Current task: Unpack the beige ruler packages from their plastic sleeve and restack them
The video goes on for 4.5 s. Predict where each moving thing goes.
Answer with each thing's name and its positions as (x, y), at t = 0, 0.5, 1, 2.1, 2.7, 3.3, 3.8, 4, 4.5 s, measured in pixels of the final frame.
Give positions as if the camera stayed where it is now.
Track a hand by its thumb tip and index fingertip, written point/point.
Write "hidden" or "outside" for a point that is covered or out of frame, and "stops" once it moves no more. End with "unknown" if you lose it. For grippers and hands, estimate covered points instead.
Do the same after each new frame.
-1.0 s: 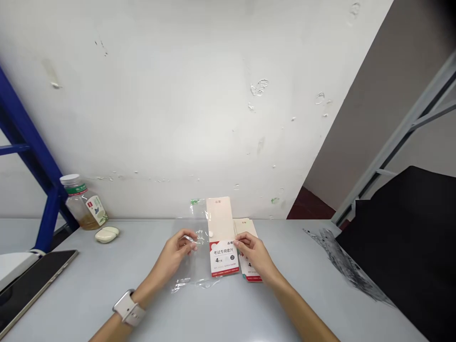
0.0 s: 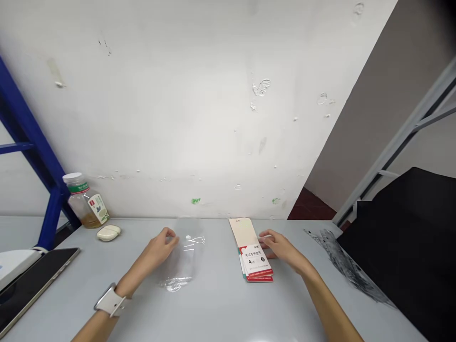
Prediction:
beige ruler package with red label: (249, 245) (234, 246) stops
clear plastic sleeve: (183, 253) (200, 252) (201, 251) stops
left hand: (178, 237)/(175, 239) (190, 240)/(189, 243) (192, 239)/(191, 240) (210, 275)/(216, 247) (210, 274)/(214, 246) unknown
right hand: (261, 239)/(259, 239) (248, 240)/(245, 239) (241, 244)/(239, 238) (222, 272)/(220, 243) unknown

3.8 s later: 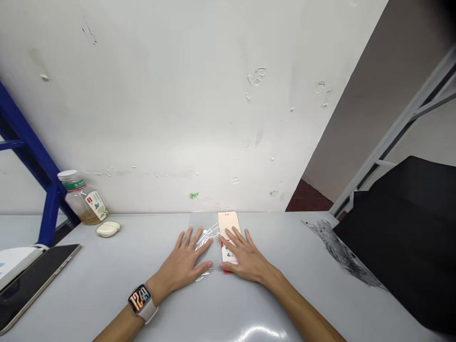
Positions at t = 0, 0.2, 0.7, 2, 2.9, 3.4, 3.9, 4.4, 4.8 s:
beige ruler package with red label: (230, 240) (230, 240) (230, 240) (230, 240) (230, 240) (232, 240) (230, 247) (228, 254) (223, 255)
clear plastic sleeve: (202, 245) (202, 245) (202, 245) (202, 245) (202, 245) (200, 250) (199, 257) (202, 260) (202, 259)
right hand: (221, 265)/(219, 236) (221, 265)/(219, 236) (221, 265)/(219, 236) (222, 263)/(221, 232) (222, 261)/(220, 233) (237, 266)/(237, 243) unknown

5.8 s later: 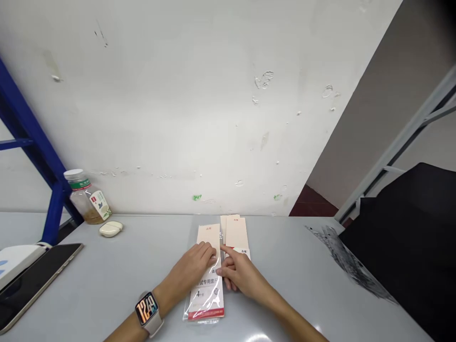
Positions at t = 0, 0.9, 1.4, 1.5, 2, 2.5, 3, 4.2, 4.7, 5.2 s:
beige ruler package with red label: (207, 268) (195, 281) (185, 271) (177, 262) (169, 244) stops
beige ruler package with red label: (238, 246) (238, 246) (237, 245) (237, 245) (240, 245) (242, 246) (237, 252) (230, 262) (219, 267) (208, 268)
clear plastic sleeve: (207, 266) (198, 281) (185, 272) (178, 263) (169, 245) stops
clear plastic sleeve: hidden hidden (206, 251) (206, 251) (206, 251) (205, 253) (202, 260) (208, 267) stops
left hand: (215, 257)/(214, 263) (212, 261)/(213, 262) (198, 256)/(202, 245) (190, 250)/(198, 241) (197, 244)/(199, 235) (208, 254)/(214, 244) (205, 252)/(207, 259) (213, 257)/(215, 261) (213, 257)/(216, 263) (217, 262)/(220, 267)
right hand: (219, 272)/(217, 246) (221, 271)/(215, 277) (234, 256)/(230, 249) (234, 256)/(230, 250) (238, 263)/(238, 246) (247, 257)/(246, 250) (243, 248)/(245, 226) (235, 256)/(234, 241) (226, 261)/(229, 247) (218, 264)/(221, 249)

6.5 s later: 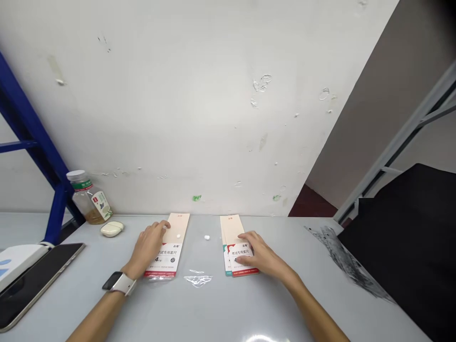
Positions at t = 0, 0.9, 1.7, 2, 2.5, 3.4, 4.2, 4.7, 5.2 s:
beige ruler package with red label: (237, 243) (238, 249) (219, 262) (211, 264) (212, 264) (209, 254) (172, 242) (168, 245) (168, 245)
beige ruler package with teal label: (224, 250) (224, 250) (224, 250) (224, 250) (224, 250) (224, 250) (234, 244) (237, 244) (227, 259)
clear plastic sleeve: (200, 251) (198, 257) (202, 266) (202, 267) (203, 267) (208, 256) (172, 245) (168, 247) (168, 247)
clear plastic sleeve: hidden hidden hidden hidden hidden hidden (199, 250) (195, 259) (200, 266)
left hand: (163, 229)/(169, 229) (207, 251)/(208, 250) (209, 255)/(209, 263) (210, 255)/(210, 265) (211, 254)/(211, 261) (200, 235)/(197, 232) (177, 231)/(179, 229) (202, 251)/(208, 248) (205, 249)/(208, 256)
right hand: (240, 259)/(238, 240) (242, 249)/(243, 228) (228, 262)/(227, 244) (220, 263)/(223, 247) (219, 265)/(222, 247) (219, 256)/(223, 238) (240, 271)/(241, 247) (242, 247)/(244, 233) (233, 259)/(232, 240)

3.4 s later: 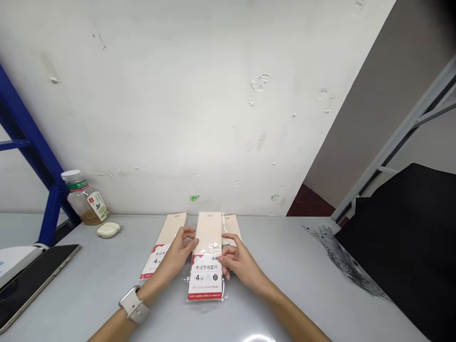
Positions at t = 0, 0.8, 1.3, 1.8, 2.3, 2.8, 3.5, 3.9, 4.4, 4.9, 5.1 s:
beige ruler package with red label: (207, 255) (170, 243) (165, 246) stops
beige ruler package with teal label: (232, 239) (233, 244) (235, 245) (225, 260) (217, 262) (220, 263) (220, 263) (223, 261) (226, 261) (223, 261) (219, 265)
clear plastic sleeve: (207, 256) (169, 246) (165, 248) stops
clear plastic sleeve: hidden (197, 250) (193, 260) (198, 267) (203, 268) (207, 270) (208, 271) (213, 270) stops
left hand: (198, 236)/(195, 233) (175, 231)/(177, 229) (201, 251)/(207, 249) (203, 250)/(206, 257) (203, 254)/(207, 262) (208, 256)/(211, 261) (207, 258)/(214, 245) (207, 259)/(215, 244) (218, 273)/(215, 250) (216, 277)/(218, 248) (217, 278)/(220, 248)
right hand: (218, 257)/(221, 238) (239, 272)/(239, 247) (240, 247)/(242, 234) (231, 259)/(231, 241) (224, 262)/(224, 249) (227, 264)/(226, 239) (227, 265)/(223, 241) (231, 263)/(225, 240) (234, 261)/(226, 242) (232, 263)/(226, 245) (226, 265)/(221, 247)

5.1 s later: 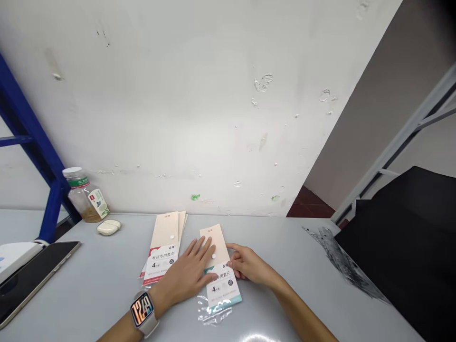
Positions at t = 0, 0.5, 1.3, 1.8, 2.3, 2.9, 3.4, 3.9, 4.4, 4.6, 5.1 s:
beige ruler package with teal label: (218, 264) (204, 275) (171, 239) (169, 243) (209, 243) stops
clear plastic sleeve: (213, 270) (205, 277) (171, 243) (170, 246) (210, 246) stops
left hand: (216, 277)/(219, 247) (221, 277)/(223, 241) (165, 229)/(169, 222) (173, 229)/(168, 230) (217, 283)/(212, 244) (213, 261)/(208, 237) (212, 249)/(209, 232) (198, 249)/(195, 228) unknown
right hand: (226, 265)/(221, 246) (211, 273)/(207, 255) (227, 249)/(228, 231) (227, 250)/(226, 235) (231, 247)/(230, 235) (230, 247)/(228, 233) (233, 245)/(228, 233) (233, 248)/(235, 225) (231, 250)/(232, 228) stops

